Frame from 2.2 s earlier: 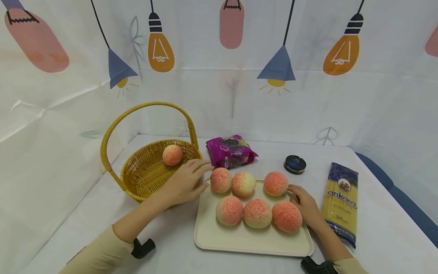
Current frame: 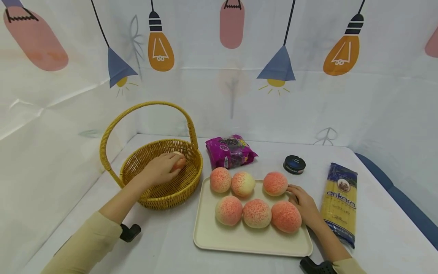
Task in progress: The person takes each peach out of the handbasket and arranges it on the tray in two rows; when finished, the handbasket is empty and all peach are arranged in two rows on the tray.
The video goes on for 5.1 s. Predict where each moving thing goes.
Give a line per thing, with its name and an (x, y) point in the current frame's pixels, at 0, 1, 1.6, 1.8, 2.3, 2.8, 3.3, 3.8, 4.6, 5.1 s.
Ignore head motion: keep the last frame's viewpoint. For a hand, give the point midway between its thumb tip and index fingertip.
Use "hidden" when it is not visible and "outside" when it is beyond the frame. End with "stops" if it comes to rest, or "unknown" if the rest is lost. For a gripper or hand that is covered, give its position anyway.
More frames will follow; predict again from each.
pink and yellow peach: (177, 161) (184, 164) (187, 161) (188, 161) (185, 162) (183, 158) (181, 158) (183, 158) stops
left hand: (180, 164) (189, 167) (189, 163) (192, 162) (191, 164) (187, 162) (186, 163) (188, 164) (191, 164) (191, 166)

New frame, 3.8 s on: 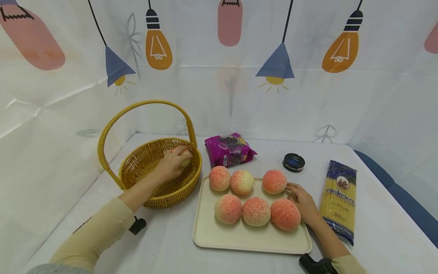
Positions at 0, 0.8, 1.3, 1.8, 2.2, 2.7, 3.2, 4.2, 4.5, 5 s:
pink and yellow peach: (182, 157) (186, 156) (185, 156) (193, 169) (204, 184) (207, 197) (205, 201) (209, 204) stops
left hand: (187, 163) (190, 163) (190, 165) (199, 180) (209, 196) (212, 208) (210, 209) (214, 210) (216, 209) (206, 195)

